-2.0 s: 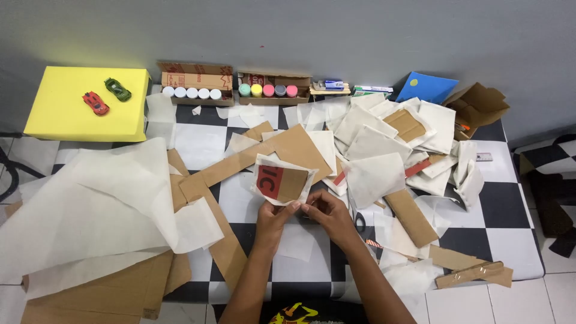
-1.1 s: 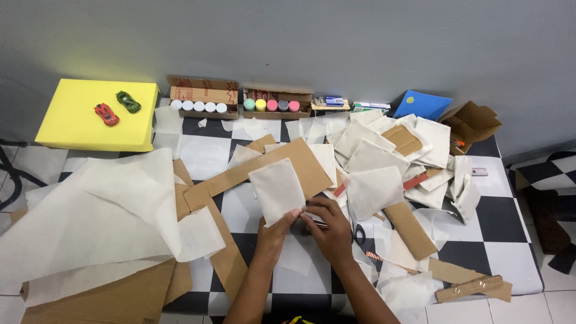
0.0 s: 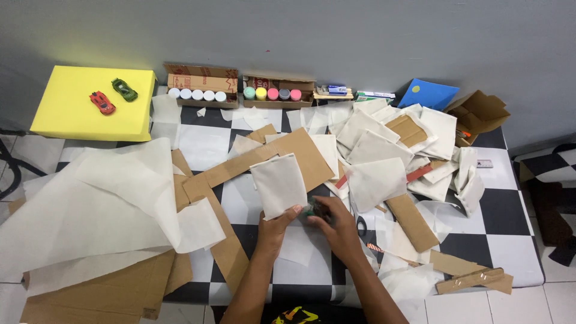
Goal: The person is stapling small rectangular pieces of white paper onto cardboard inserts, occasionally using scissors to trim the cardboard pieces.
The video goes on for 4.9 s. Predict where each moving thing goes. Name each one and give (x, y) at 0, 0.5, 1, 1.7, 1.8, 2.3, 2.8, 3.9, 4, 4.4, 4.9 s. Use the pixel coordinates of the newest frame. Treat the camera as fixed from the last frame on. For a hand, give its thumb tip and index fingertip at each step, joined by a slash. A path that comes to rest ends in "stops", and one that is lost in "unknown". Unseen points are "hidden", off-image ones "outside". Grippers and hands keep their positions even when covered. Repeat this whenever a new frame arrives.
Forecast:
cardboard rectangle wrapped in white paper: (279, 185) (280, 188) (281, 190) (281, 188) (284, 187) (287, 187) (288, 188) (290, 192) (292, 193) (288, 185) (274, 179)
left hand: (301, 209)/(296, 201) (304, 209)/(298, 198) (302, 210)/(297, 197) (298, 209)/(290, 192) (299, 209)/(291, 193) (301, 208)/(293, 194) (302, 209)/(292, 195) (308, 209)/(302, 196) (307, 210)/(300, 195) (294, 204)/(293, 196) (285, 198)/(294, 197)

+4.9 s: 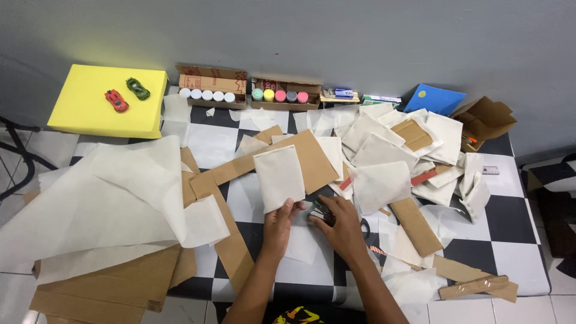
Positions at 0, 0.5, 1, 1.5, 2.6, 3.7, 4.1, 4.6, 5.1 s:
cardboard rectangle wrapped in white paper: (280, 179) (307, 188) (304, 181) (283, 182) (280, 186) (270, 182) (276, 182) stops
left hand: (290, 198)/(299, 197) (299, 206)/(299, 188) (306, 209)/(275, 182) (307, 207)/(292, 194) (306, 206)/(293, 193) (298, 198)/(288, 192) (297, 199)/(288, 188) (297, 201)/(290, 193) (301, 202)/(288, 194)
right hand: (310, 217)/(320, 197) (291, 218)/(303, 213) (316, 207)/(320, 201) (311, 205)/(311, 201) (309, 206)/(311, 204) (305, 208)/(301, 199) (305, 205)/(307, 198) (311, 197)/(309, 199) (304, 203)/(307, 204)

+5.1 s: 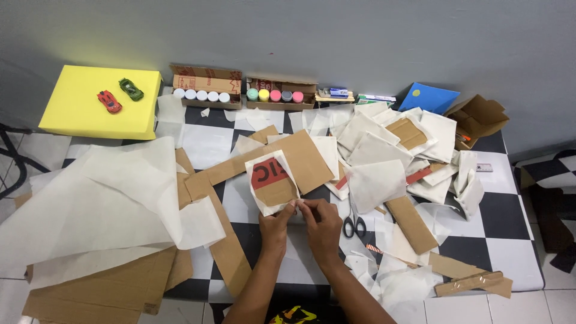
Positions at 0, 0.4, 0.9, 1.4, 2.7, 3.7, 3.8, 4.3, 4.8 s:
cardboard rectangle wrapped in white paper: (272, 183) (270, 181) (269, 181) (278, 178) (291, 179) stops
left hand: (297, 202)/(284, 194) (295, 200)/(284, 193) (295, 201)/(284, 194) (300, 200)/(288, 190) (302, 205)/(301, 207) stops
right hand: (300, 202)/(303, 204) (296, 204)/(297, 202) (301, 205)/(300, 199) (301, 204)/(303, 200) (302, 210)/(303, 209) (304, 209)/(316, 194) (304, 209)/(316, 195) (302, 222)/(313, 201) (302, 216)/(309, 202)

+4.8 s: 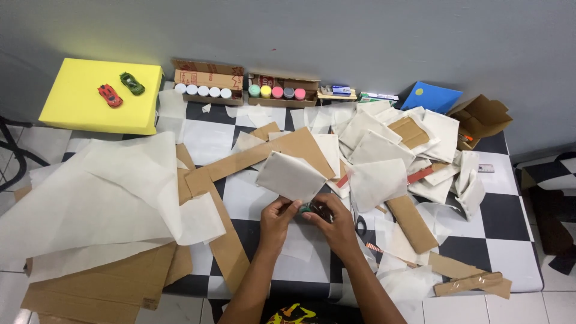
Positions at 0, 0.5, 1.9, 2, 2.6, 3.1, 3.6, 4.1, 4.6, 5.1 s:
cardboard rectangle wrapped in white paper: (291, 177) (294, 183) (303, 180) (303, 181) (304, 181) (304, 187) (309, 197) (300, 183) (303, 182) (296, 179)
small green stapler: (311, 210) (310, 210) (309, 209) (309, 209) (310, 209) (352, 196) (345, 199) (333, 202) (333, 199) (319, 205)
left hand: (301, 200)/(300, 202) (304, 202)/(300, 206) (308, 197)/(303, 201) (307, 197)/(303, 197) (309, 198)/(305, 201) (297, 201)/(298, 189) (301, 208)/(308, 199) (306, 199)/(300, 194) (309, 202)/(299, 196) (304, 197)/(294, 194)
right hand: (302, 214)/(310, 199) (304, 213)/(312, 205) (304, 212)/(312, 208) (304, 211)/(312, 207) (310, 210)/(314, 209) (330, 194)/(336, 191) (326, 201)/(330, 197) (313, 197)/(318, 199) (313, 197)/(318, 202) (315, 206)/(312, 202)

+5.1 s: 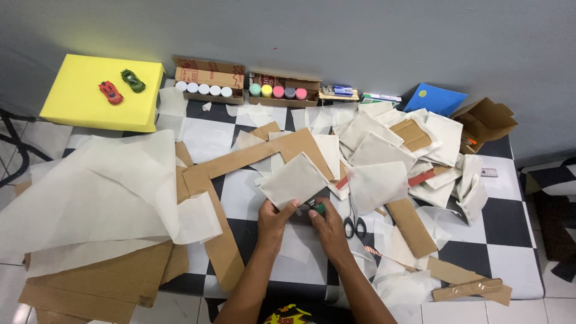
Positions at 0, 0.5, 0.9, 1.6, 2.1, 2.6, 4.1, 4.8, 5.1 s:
cardboard rectangle wrapped in white paper: (293, 182) (299, 187) (301, 188) (303, 186) (317, 211) (307, 213) (296, 185) (299, 190) (299, 190)
small green stapler: (316, 208) (309, 211) (311, 210) (312, 206) (358, 208) (340, 212) (308, 208) stops
left hand: (301, 200)/(291, 196) (302, 206)/(294, 199) (303, 208)/(295, 198) (302, 205)/(297, 200) (303, 222)/(294, 196) (289, 205)/(283, 190) (298, 205)/(289, 201) stops
right hand: (312, 209)/(310, 205) (299, 214)/(310, 212) (301, 214)/(310, 212) (307, 210)/(310, 209) (339, 197)/(345, 192) (321, 216)/(331, 209) (303, 208)/(301, 206) (301, 214)/(307, 209) (301, 214)/(307, 209)

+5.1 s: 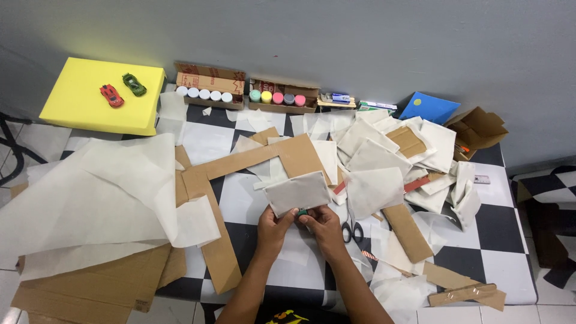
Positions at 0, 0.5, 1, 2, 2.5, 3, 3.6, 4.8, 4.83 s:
cardboard rectangle wrapped in white paper: (298, 193) (296, 194) (296, 198) (281, 190) (292, 217) (284, 191) (289, 190) (280, 187) (279, 188)
left hand: (295, 211)/(289, 205) (302, 213)/(288, 201) (303, 211)/(292, 206) (287, 203)/(278, 196) (287, 211)/(278, 214) (290, 207)/(284, 198) (287, 207)/(284, 198) (271, 209)/(267, 187) (269, 209)/(265, 186)
right hand: (299, 217)/(305, 212) (301, 214)/(305, 212) (300, 214)/(305, 215) (311, 208)/(306, 201) (310, 211)/(302, 201) (309, 207)/(299, 205) (309, 209)/(300, 206) (294, 219)/(301, 203) (294, 219)/(301, 203)

